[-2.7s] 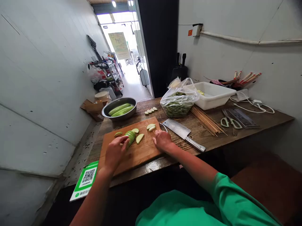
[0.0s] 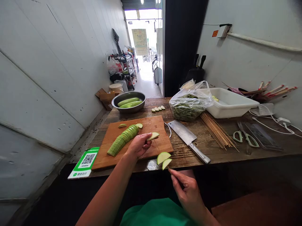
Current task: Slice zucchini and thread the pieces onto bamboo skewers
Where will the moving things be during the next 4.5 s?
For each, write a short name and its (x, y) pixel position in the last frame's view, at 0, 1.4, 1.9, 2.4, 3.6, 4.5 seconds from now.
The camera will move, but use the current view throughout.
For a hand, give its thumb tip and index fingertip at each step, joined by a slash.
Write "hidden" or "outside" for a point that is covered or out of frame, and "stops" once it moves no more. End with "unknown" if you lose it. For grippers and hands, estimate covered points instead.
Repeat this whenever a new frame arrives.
bamboo skewer with zucchini slices: (164, 159) (165, 160) (165, 159) (165, 158) (169, 146) (169, 143)
half-moon zucchini slice: (153, 136) (156, 137) (157, 139) (158, 139) (166, 137) (166, 135)
left hand: (153, 135)/(154, 136) (156, 136)/(155, 138) (157, 137)/(156, 140) (158, 138)/(159, 138) (145, 131)/(143, 127) (148, 128)/(149, 126)
right hand: (173, 178)/(166, 169) (173, 178)/(166, 170) (173, 178)/(166, 170) (174, 177)/(167, 168) (175, 161)/(170, 155) (176, 158)/(170, 153)

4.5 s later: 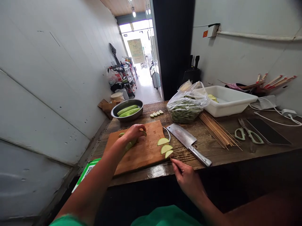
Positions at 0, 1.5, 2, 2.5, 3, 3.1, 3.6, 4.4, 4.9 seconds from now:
bamboo skewer with zucchini slices: (167, 149) (161, 159) (162, 158) (160, 160) (159, 165) (159, 165) (159, 164) (157, 162) (156, 162)
half-moon zucchini slice: (163, 141) (158, 151) (157, 150) (156, 152) (156, 156) (156, 156) (155, 155) (153, 154) (153, 153)
half-moon zucchini slice: (142, 131) (152, 141) (153, 140) (152, 142) (154, 146) stops
left hand: (147, 135)/(147, 133) (151, 142)/(152, 139) (151, 141)/(152, 139) (150, 140)/(152, 140) (152, 145)/(154, 145) stops
right hand: (174, 164)/(169, 159) (171, 176)/(165, 169) (171, 175)/(166, 168) (166, 173)/(161, 176) (163, 178)/(160, 186) (162, 178)/(160, 185) (161, 176)/(159, 182) (159, 174)/(157, 179) (159, 173)/(156, 177)

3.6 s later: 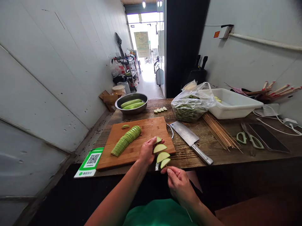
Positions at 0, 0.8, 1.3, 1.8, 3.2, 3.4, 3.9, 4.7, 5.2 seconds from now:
bamboo skewer with zucchini slices: (163, 157) (161, 155) (160, 155) (160, 153) (160, 145) (158, 148) (156, 151) (157, 149) (155, 152)
half-moon zucchini slice: (160, 148) (159, 147) (158, 146) (157, 145) (157, 138) (156, 139) (155, 142) (154, 142) (153, 146)
half-moon zucchini slice: (159, 139) (157, 138) (157, 139) (157, 138) (154, 132) (152, 133) (149, 136) (150, 135) (151, 138)
left hand: (158, 138)/(159, 139) (157, 137)/(159, 138) (156, 137)/(159, 138) (156, 137)/(159, 138) (159, 142)/(163, 142) (155, 139)/(159, 140) (153, 138)/(156, 138) (145, 134)/(152, 134) (149, 135)/(153, 135)
right hand: (166, 168)/(162, 174) (164, 166)/(160, 171) (163, 165)/(160, 169) (163, 164)/(159, 167) (163, 160)/(160, 166) (162, 161)/(158, 168) (160, 164)/(157, 173) (162, 162)/(159, 168) (160, 165)/(156, 173)

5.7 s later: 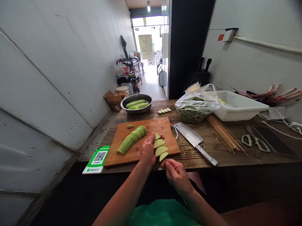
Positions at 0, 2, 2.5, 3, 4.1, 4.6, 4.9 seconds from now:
bamboo skewer with zucchini slices: (161, 150) (223, 95) hidden hidden hidden hidden hidden
right hand: (166, 162)/(163, 169) (228, 94)/(230, 95) (227, 130)/(229, 133) (232, 134)/(233, 138) (185, 160)/(180, 155) (185, 162)/(181, 157) (185, 162)/(182, 157)

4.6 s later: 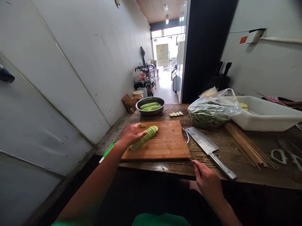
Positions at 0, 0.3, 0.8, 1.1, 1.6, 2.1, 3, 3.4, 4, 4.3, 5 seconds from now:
bamboo skewer: (183, 151) (183, 152) (183, 153) (167, 159) (170, 157) (168, 157) (168, 159) (170, 158) (165, 159) (167, 161) (166, 148)
half-moon zucchini slice: hidden (131, 149) (128, 148) (149, 142) (162, 141) (163, 142) (164, 145) (168, 147) (162, 147) (167, 153) (167, 149)
left hand: (148, 134)/(143, 126) (136, 151)/(132, 143) (132, 151)/(131, 140) (144, 143)/(152, 139) (159, 140)/(164, 138) (160, 141)/(164, 141) (162, 145)/(165, 144) (165, 147)/(169, 146) (159, 144)/(163, 144) (164, 149)/(167, 149) (134, 150)/(133, 144)
right hand: (196, 167)/(191, 161) (195, 167)/(192, 161) (194, 167)/(190, 161) (179, 183)/(173, 167) (181, 181)/(173, 166) (178, 179)/(171, 166) (176, 178)/(169, 164) (174, 171)/(169, 158) (169, 171)/(164, 162) (169, 168)/(164, 165) (171, 162)/(168, 160)

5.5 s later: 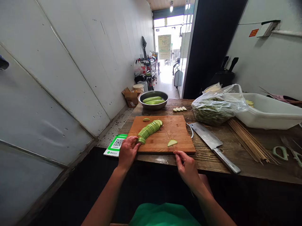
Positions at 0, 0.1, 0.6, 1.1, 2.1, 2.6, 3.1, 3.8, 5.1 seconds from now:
bamboo skewer: (172, 142) (172, 143) (171, 143) (172, 142) (181, 140) (186, 141) (186, 141) (187, 142) (176, 153)
half-moon zucchini slice: (172, 143) (173, 143) (172, 143) (173, 143) (182, 141) (187, 142) (187, 142) (188, 142) (178, 157)
half-moon zucchini slice: (142, 139) (142, 139) (144, 141) (157, 137) stops
half-moon zucchini slice: (160, 122) (160, 122) (160, 122) (160, 122) (172, 123) (179, 124) (178, 125) (180, 127) (174, 137)
left hand: (139, 143)/(138, 139) (139, 143)/(138, 139) (141, 145)/(141, 141) (142, 145)/(144, 143) (163, 125)/(163, 121) (177, 125)/(174, 123) (177, 125)/(176, 124) (178, 127)/(177, 125) (172, 135)/(173, 134)
right hand: (177, 156)/(173, 153) (177, 156)/(173, 153) (177, 156)/(173, 154) (178, 157)/(174, 153) (187, 154)/(182, 151) (192, 155)/(187, 152) (191, 154)/(186, 149) (193, 155)/(188, 149) (179, 165)/(173, 164)

